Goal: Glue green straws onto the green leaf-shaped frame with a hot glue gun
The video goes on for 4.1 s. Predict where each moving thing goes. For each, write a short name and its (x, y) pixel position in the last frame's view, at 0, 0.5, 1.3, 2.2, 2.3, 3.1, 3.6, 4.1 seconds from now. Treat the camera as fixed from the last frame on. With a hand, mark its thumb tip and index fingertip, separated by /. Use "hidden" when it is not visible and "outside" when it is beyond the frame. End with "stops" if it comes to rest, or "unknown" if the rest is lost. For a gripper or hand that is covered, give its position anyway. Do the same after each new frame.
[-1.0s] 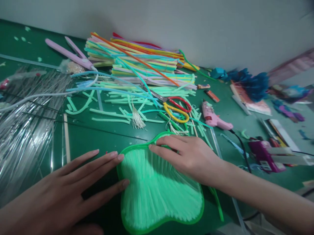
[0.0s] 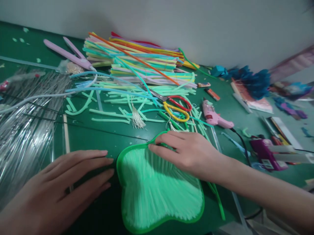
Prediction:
left hand: (93, 178)/(115, 172) (108, 178)/(122, 165) (115, 180)/(127, 164) (123, 179)/(131, 154) (123, 178)/(131, 154) (123, 172)/(126, 157) (119, 167)/(126, 158) (112, 166)/(113, 155)

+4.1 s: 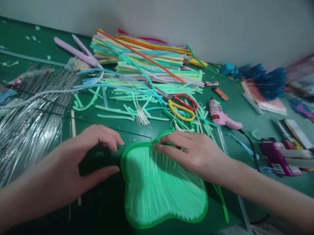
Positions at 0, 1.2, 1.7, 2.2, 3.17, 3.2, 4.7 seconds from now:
left hand: (116, 161)/(117, 150) (123, 168)/(128, 154) (124, 170)/(130, 154) (124, 168)/(135, 145) (129, 182)/(145, 146) (129, 181)/(145, 146) (126, 179)/(139, 142)
right hand: (167, 147)/(157, 147) (166, 147)/(157, 148) (166, 148)/(157, 148) (165, 147)/(157, 148) (164, 148)/(157, 149) (164, 148)/(157, 149) (173, 141)/(164, 142)

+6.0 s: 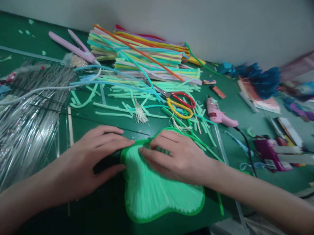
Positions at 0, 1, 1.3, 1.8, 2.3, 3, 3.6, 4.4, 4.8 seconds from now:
long dark green pipe cleaner: (182, 132) (178, 131) (178, 131) (177, 131) (180, 133) (162, 142) (224, 162) (223, 162) (220, 161)
left hand: (121, 161)/(134, 144) (123, 160)/(134, 145) (123, 160)/(134, 146) (122, 160)/(133, 146) (122, 160)/(133, 146) (129, 160)/(134, 142) (140, 145)/(139, 142) (144, 145)/(138, 143) (130, 147)/(136, 139)
right hand: (146, 155)/(142, 151) (142, 161)/(141, 149) (141, 160)/(141, 149) (140, 161)/(140, 148) (137, 166)/(134, 150) (161, 157)/(160, 158) (159, 145)/(155, 140) (158, 145)/(153, 141) (149, 146)/(145, 147)

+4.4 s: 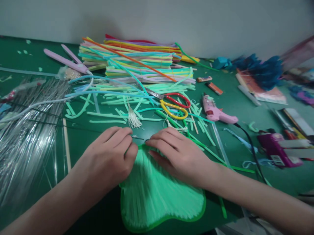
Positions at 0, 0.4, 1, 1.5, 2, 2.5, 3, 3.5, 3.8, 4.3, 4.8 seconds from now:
green leaf-shaped frame: (160, 183) (159, 183) (156, 185) (156, 185) (156, 185) (156, 185) (153, 184) stops
long dark green pipe cleaner: (216, 163) (212, 163) (179, 140) (176, 140) (176, 140) (175, 139) (169, 141) (164, 143) stops
left hand: (136, 151)/(132, 149) (122, 154)/(129, 144) (120, 171)/(129, 155) (121, 172)/(130, 156) (122, 173)/(130, 155) (123, 174)/(125, 150) (121, 173)/(124, 148) (118, 173)/(122, 154) (117, 167)/(122, 155) stops
right hand: (150, 150)/(146, 146) (142, 151)/(139, 152) (136, 151)/(131, 150) (138, 150)/(129, 150) (138, 151)/(130, 152) (140, 150)/(129, 151) (127, 162)/(115, 160) (120, 174)/(116, 161) (121, 175)/(116, 163) (120, 178)/(114, 165) (121, 177)/(114, 165)

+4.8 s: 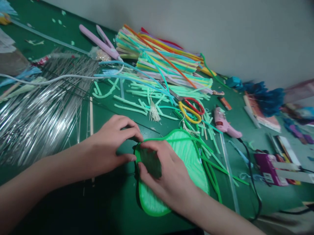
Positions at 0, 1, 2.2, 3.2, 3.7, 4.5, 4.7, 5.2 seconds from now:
green leaf-shaped frame: (172, 173) (171, 173) (179, 177) (187, 167) (178, 167) (175, 169) stops
long dark green pipe cleaner: (186, 139) (184, 140) (202, 141) (213, 136) (205, 133) (198, 135) (201, 134) (201, 134)
left hand: (136, 154)/(140, 143) (139, 155)/(142, 143) (151, 147)/(140, 141) (162, 125)/(144, 132) (152, 132)/(135, 136) (145, 139)/(136, 140) (143, 129)/(136, 133) (140, 127)/(133, 132)
right hand: (142, 161)/(140, 149) (146, 165)/(144, 146) (207, 156)/(205, 146) (206, 147)/(201, 143) (147, 139)/(146, 142) (150, 144)/(147, 150) (172, 143)/(169, 150) (155, 146)/(153, 144)

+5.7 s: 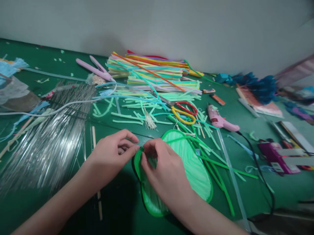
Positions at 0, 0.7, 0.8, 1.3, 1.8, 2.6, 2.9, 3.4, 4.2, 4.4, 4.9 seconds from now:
green leaf-shaped frame: (172, 173) (174, 173) (174, 173) (175, 173) (165, 173) (168, 169) (166, 169) (164, 164) (164, 163) (162, 165) (161, 168)
pink hot glue gun: (219, 121) (219, 121) (219, 121) (219, 121) (219, 121) (226, 116) (276, 97) (207, 127) (219, 116) (202, 130) (192, 136)
long dark green pipe cleaner: (186, 137) (190, 137) (190, 137) (189, 137) (180, 137) (180, 137) (180, 137) (176, 140) (184, 161) (182, 165) (186, 168)
left hand: (141, 146)/(137, 144) (140, 141)/(136, 149) (136, 137)/(131, 149) (149, 151)/(143, 148) (139, 148)/(131, 143) (145, 144)/(143, 137) (147, 149)/(151, 142) (144, 149)/(154, 144) (169, 151)/(175, 150) (169, 159)/(175, 152) (170, 164)/(176, 155)
right hand: (146, 151)/(144, 151) (173, 148)/(161, 145) (164, 151)/(159, 146) (175, 150)/(174, 149) (245, 136)/(243, 150) (231, 122)/(227, 116) (251, 105)/(239, 105) (191, 134)/(183, 133) (200, 131)/(190, 127) (191, 139)/(178, 136) (187, 147)/(196, 141)

